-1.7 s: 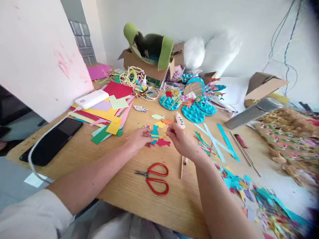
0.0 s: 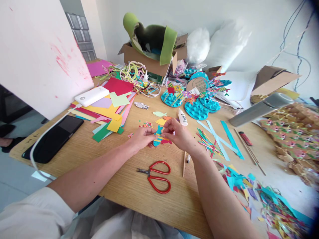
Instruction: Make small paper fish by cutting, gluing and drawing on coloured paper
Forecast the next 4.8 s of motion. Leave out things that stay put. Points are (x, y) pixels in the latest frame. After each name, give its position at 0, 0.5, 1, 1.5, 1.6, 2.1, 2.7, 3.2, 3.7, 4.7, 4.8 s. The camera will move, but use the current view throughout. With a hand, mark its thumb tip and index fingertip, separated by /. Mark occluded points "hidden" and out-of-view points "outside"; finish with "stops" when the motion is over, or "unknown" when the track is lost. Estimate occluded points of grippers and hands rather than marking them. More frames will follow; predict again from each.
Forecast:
left hand: (159, 137)/(160, 137) (159, 137)/(159, 138) (159, 136)/(158, 138) (158, 133)/(156, 136) (158, 133)/(156, 136) (158, 135)/(157, 135) (158, 131)/(156, 132) stops
right hand: (161, 135)/(166, 129) (160, 134)/(165, 129) (159, 134)/(165, 129) (158, 132)/(163, 136) (157, 135)/(162, 136) (156, 135)/(161, 137) (157, 132)/(161, 136) (157, 132)/(161, 137) (156, 131)/(160, 137) (157, 131)/(162, 137) (157, 131)/(163, 137)

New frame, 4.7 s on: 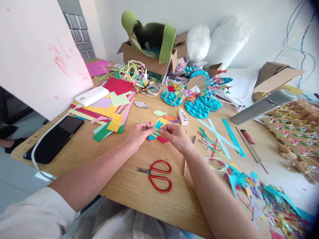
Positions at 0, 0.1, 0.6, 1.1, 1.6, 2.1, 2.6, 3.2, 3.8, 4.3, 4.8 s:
thin yellow paper strip: (157, 130) (157, 130) (157, 130) (157, 130) (157, 130) (157, 130) (157, 130) (158, 132) (159, 134) (160, 136) (160, 138)
left hand: (158, 130)/(155, 130) (158, 130)/(155, 130) (157, 128)/(157, 131) (157, 128)/(157, 131) (157, 127)/(156, 132) (157, 128)/(156, 131) (157, 129)/(156, 131) (158, 130)/(156, 131) (158, 129)/(157, 131) (160, 130)/(159, 131) (159, 137)/(157, 138)

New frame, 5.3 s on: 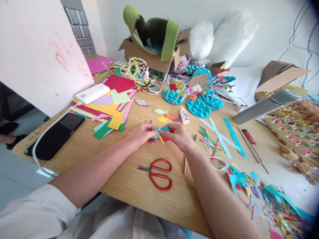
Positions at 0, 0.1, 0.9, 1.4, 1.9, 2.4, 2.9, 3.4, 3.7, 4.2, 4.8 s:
blue paper fish with yellow stripes: (158, 133) (158, 133) (157, 132) (157, 133) (157, 132) (158, 132) (157, 132) (156, 132) (156, 132) (156, 132) (153, 126)
thin yellow paper strip: (160, 137) (161, 138) (160, 137) (160, 136) (161, 136) (160, 134) (160, 132) (158, 131) (158, 130) (158, 130) (157, 124)
left hand: (160, 134)/(159, 135) (160, 132)/(160, 134) (160, 130)/(159, 131) (160, 131)/(159, 132) (159, 130)/(158, 133) (160, 131)/(158, 133) (160, 131)/(158, 132) (161, 131)/(159, 133) (159, 130)/(157, 132) (160, 131)/(158, 133) (158, 125)/(154, 124)
right hand: (159, 132)/(164, 136) (159, 132)/(164, 136) (160, 135)/(162, 136) (159, 134)/(162, 136) (159, 132)/(163, 136) (160, 131)/(165, 134) (159, 130)/(164, 135) (158, 131)/(164, 136) (159, 129)/(163, 135) (159, 131)/(162, 136) (161, 176)/(162, 167)

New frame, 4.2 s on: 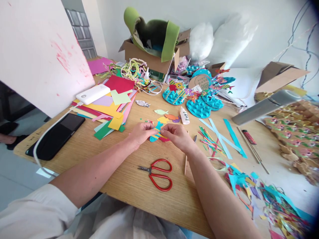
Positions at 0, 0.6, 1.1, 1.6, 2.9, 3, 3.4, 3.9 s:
blue paper fish with yellow stripes: (156, 132) (153, 126) (150, 122) (151, 123) (153, 125) stops
thin yellow paper strip: (158, 130) (157, 124) (154, 120) (155, 122) (157, 125) stops
red-handled scissors: (156, 173) (156, 174) (164, 153) (162, 141) stops
left hand: (160, 131)/(159, 133) (158, 125)/(154, 125) (153, 121)/(151, 121) (154, 122)/(153, 121) (157, 125)/(154, 123) stops
right hand: (159, 131)/(162, 136) (161, 177)/(162, 167) (165, 154)/(166, 158) (156, 146)/(161, 145) (157, 146)/(161, 144) (157, 146)/(161, 145) (158, 144)/(161, 145) (158, 144)/(161, 148)

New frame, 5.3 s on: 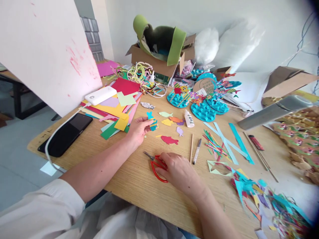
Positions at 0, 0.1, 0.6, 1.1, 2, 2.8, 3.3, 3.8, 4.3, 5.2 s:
blue paper fish with yellow stripes: (153, 123) (152, 122) (152, 123) (153, 122) (152, 122) (153, 125) (161, 126) (161, 127) (162, 126) (164, 128)
thin yellow paper strip: (158, 137) (158, 137) (158, 137) hidden hidden (166, 130) (172, 131) (165, 130) (167, 134) (167, 135)
left hand: (154, 121)/(152, 119) (154, 121)/(153, 120) (154, 121)/(153, 119) (155, 122)/(153, 119) (156, 121)/(152, 119) (155, 124)/(149, 114) (162, 131)/(163, 124) (165, 135)/(164, 123) (165, 137)/(166, 123) (167, 139)/(169, 126)
right hand: (158, 166)/(162, 166) (157, 170)/(159, 168) (163, 135)/(161, 136) (160, 136)/(159, 137) (158, 136)/(159, 138) (166, 130)/(167, 133) (173, 131)/(173, 135) (166, 133)/(166, 136) stops

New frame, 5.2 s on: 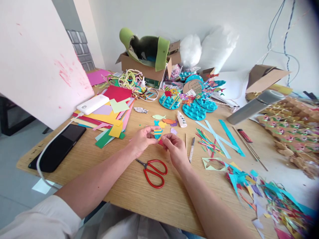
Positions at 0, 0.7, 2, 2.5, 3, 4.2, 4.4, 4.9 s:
blue paper fish with yellow stripes: (158, 131) (156, 134) (159, 140) stops
thin yellow paper strip: (160, 137) (168, 132) (161, 136) stops
left hand: (161, 142)/(162, 129) (161, 134)/(157, 128) (162, 138)/(160, 137) (162, 138)/(160, 136) (163, 136)/(161, 136) stops
right hand: (161, 136)/(162, 140) (171, 133)/(172, 137) (165, 136)/(166, 138) (164, 136)/(165, 139) stops

